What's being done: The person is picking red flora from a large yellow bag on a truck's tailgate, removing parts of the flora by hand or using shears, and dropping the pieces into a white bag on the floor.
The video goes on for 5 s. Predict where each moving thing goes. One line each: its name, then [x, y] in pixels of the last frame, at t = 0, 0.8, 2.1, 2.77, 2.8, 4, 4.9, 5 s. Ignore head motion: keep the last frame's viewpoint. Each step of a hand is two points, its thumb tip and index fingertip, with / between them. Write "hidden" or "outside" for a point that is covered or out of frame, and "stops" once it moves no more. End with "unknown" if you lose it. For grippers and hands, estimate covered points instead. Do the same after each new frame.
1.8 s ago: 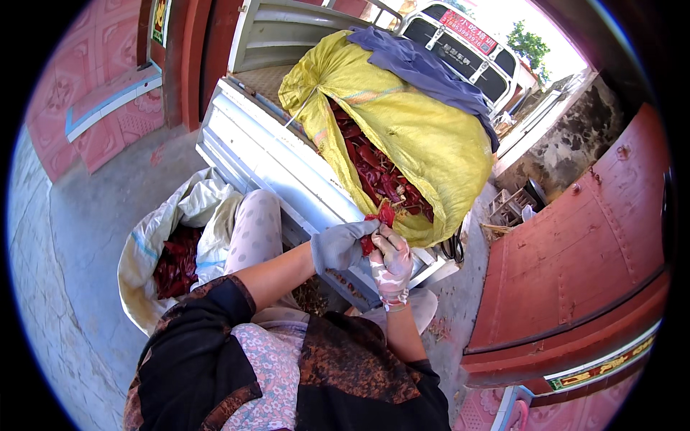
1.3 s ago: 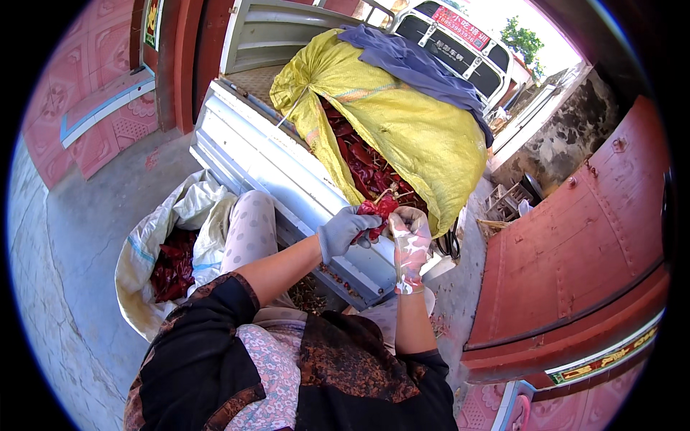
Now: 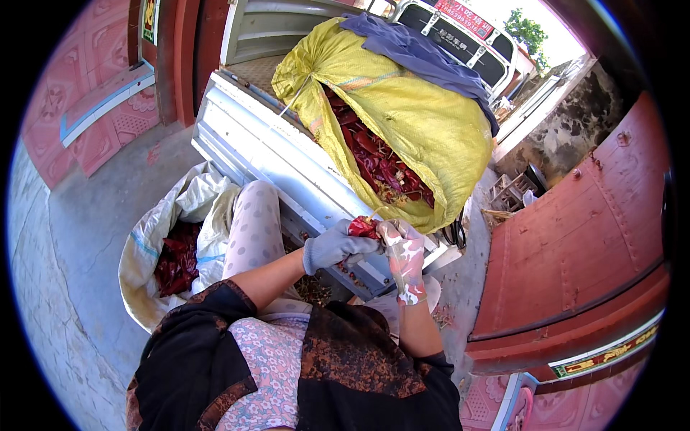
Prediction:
bunch of dried red chili peppers: [363, 227] [359, 244] [346, 243] [331, 226] [332, 226] [346, 232] stops
left hand: [374, 243]/[366, 254] [369, 262]/[366, 266] [354, 241]/[360, 255] [343, 240]/[345, 238] [343, 240]/[345, 238] [359, 260]/[371, 237] [358, 245]/[365, 242] [360, 245]/[365, 243]
right hand: [380, 226]/[379, 227] [368, 241]/[365, 224] [400, 234]/[390, 234] [403, 174]/[405, 174] [409, 175]/[411, 173] [362, 235]/[359, 220] [368, 234]/[363, 226] [366, 236]/[364, 224]

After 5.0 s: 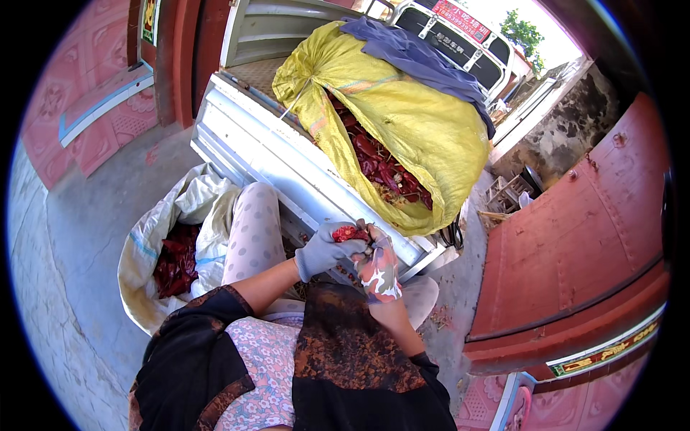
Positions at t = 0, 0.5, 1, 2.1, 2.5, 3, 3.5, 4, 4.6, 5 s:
bunch of dried red chili peppers: [347, 234] [341, 235] [325, 221] [334, 216] [336, 227] [337, 233] [342, 234] [262, 216] hidden hidden
left hand: [360, 246]/[364, 244] [356, 246]/[356, 246] [339, 225]/[332, 234] [350, 221]/[359, 222] [347, 229]/[352, 229] [352, 245]/[357, 245] [350, 256]/[348, 258] [276, 222]/[272, 224] [191, 238]/[174, 223] [260, 213]/[260, 198]
right hand: [366, 237]/[363, 225] [374, 226]/[367, 226] [377, 216]/[381, 220] [353, 243]/[359, 245] [371, 228]/[372, 224] [356, 237]/[359, 232] [373, 229]/[359, 235] [388, 223]/[386, 219] [398, 181]/[398, 173] [370, 209]/[368, 190]

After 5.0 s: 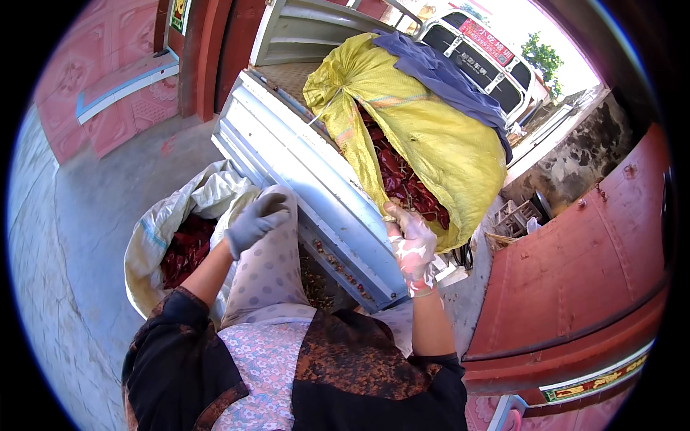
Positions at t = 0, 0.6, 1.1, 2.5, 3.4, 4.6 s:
small bunch of dried red chili peppers: hidden hidden hidden hidden [356, 257] [373, 249]
left hand: [280, 216]/[280, 200] [366, 239]/[374, 234] [366, 248]/[373, 244] [356, 242]/[368, 242] [379, 233]/[383, 245] [379, 262]/[377, 267]
right hand: [391, 224]/[392, 205] [389, 241]/[399, 220] [369, 244]/[375, 232] [395, 191]/[390, 170] [381, 249]/[380, 236] [390, 247]/[382, 243]

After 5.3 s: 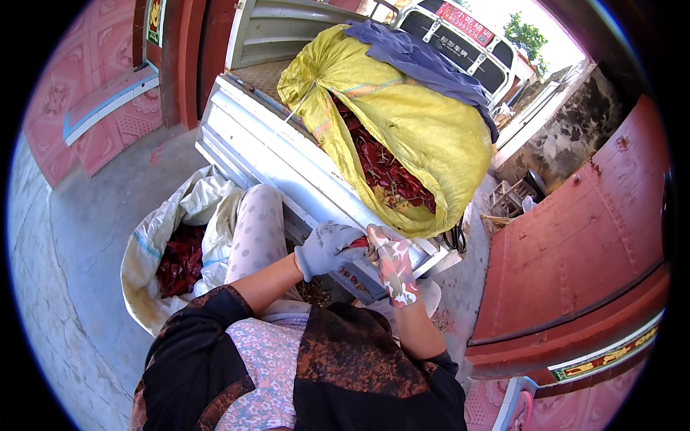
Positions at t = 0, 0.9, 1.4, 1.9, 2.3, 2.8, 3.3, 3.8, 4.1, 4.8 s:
small bunch of dried red chili peppers: [358, 244] [341, 228] [334, 225] [347, 235] [340, 234] [338, 237] [317, 228] [181, 226] hidden hidden
left hand: [357, 253]/[358, 244] [352, 234]/[353, 241] [348, 232]/[346, 233] [356, 240]/[348, 231] [350, 227]/[349, 229] [351, 247]/[350, 252] [328, 231]/[334, 239] [190, 224]/[184, 223] [196, 228]/[180, 220] [326, 221]/[334, 219]
right hand: [371, 228]/[370, 245] [390, 188]/[394, 184] [399, 187]/[400, 188] [384, 237]/[375, 247] [383, 224]/[369, 227] [355, 232]/[357, 231] [368, 228]/[360, 230] [382, 186]/[384, 181] [375, 182]/[379, 188] [391, 179]/[389, 180]

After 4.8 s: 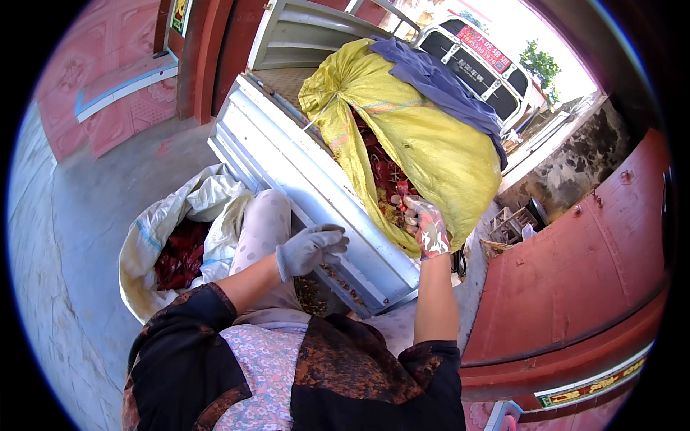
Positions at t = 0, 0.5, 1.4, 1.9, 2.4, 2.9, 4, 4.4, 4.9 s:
dried red chili pepper: hidden hidden [383, 228] [361, 245] [367, 257] [365, 270] [364, 254] [357, 249] [356, 249]
black-handled metal shears: [459, 264] [459, 264] [459, 264] [459, 264] [459, 264] [459, 264] [452, 261] [473, 281] [389, 304]
left hand: [337, 233]/[343, 232] [334, 267]/[345, 266] [378, 256]/[381, 244] [367, 259]/[372, 249] [375, 268]/[381, 265] [370, 274]/[369, 273] [369, 261]/[380, 251] [360, 258]/[374, 247] [359, 259]/[370, 242]
right hand: [404, 199]/[402, 199] [292, 166]/[295, 166] [387, 217]/[387, 207] [370, 247]/[366, 232] [378, 259]/[377, 251] [400, 246]/[394, 242] [455, 257]/[458, 257] [458, 290]/[458, 287] [422, 317]/[362, 323]

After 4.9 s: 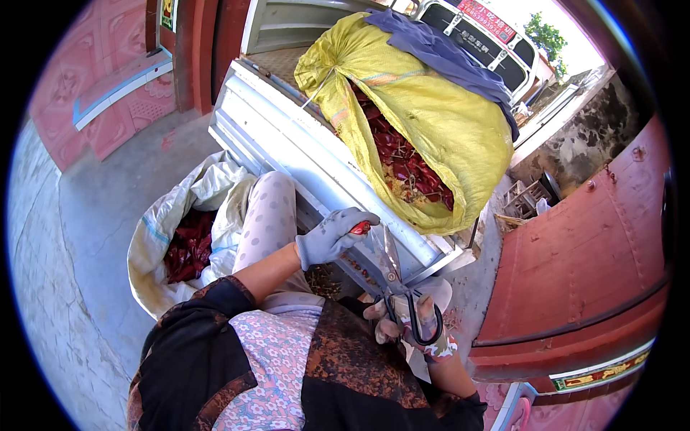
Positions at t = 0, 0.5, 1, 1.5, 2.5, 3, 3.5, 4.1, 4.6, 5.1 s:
dried red chili pepper: [361, 227] [362, 232] [361, 227] [361, 214] [357, 222] [360, 235] [357, 241] [363, 255] [365, 248] [367, 248]
black-handled metal shears: [397, 287] [396, 291] [392, 280] [376, 274] [397, 272] [483, 265] [466, 237] [474, 237] stops
left hand: [365, 238]/[377, 220] [365, 243]/[376, 219] [358, 237]/[373, 217] [366, 219]/[376, 209] [362, 230]/[371, 231] [364, 246]/[375, 233] [364, 253]/[376, 225] [366, 266]/[374, 261] [373, 260]/[379, 258] [376, 262]/[379, 261]
right hand: [433, 298]/[371, 306] [435, 281]/[378, 311] [430, 271]/[366, 308] [405, 283]/[357, 297] [382, 296]/[409, 285] [477, 265]/[479, 273] [478, 214]/[483, 225] [427, 169]/[449, 159] [423, 167]/[432, 148] [417, 166]/[425, 145]

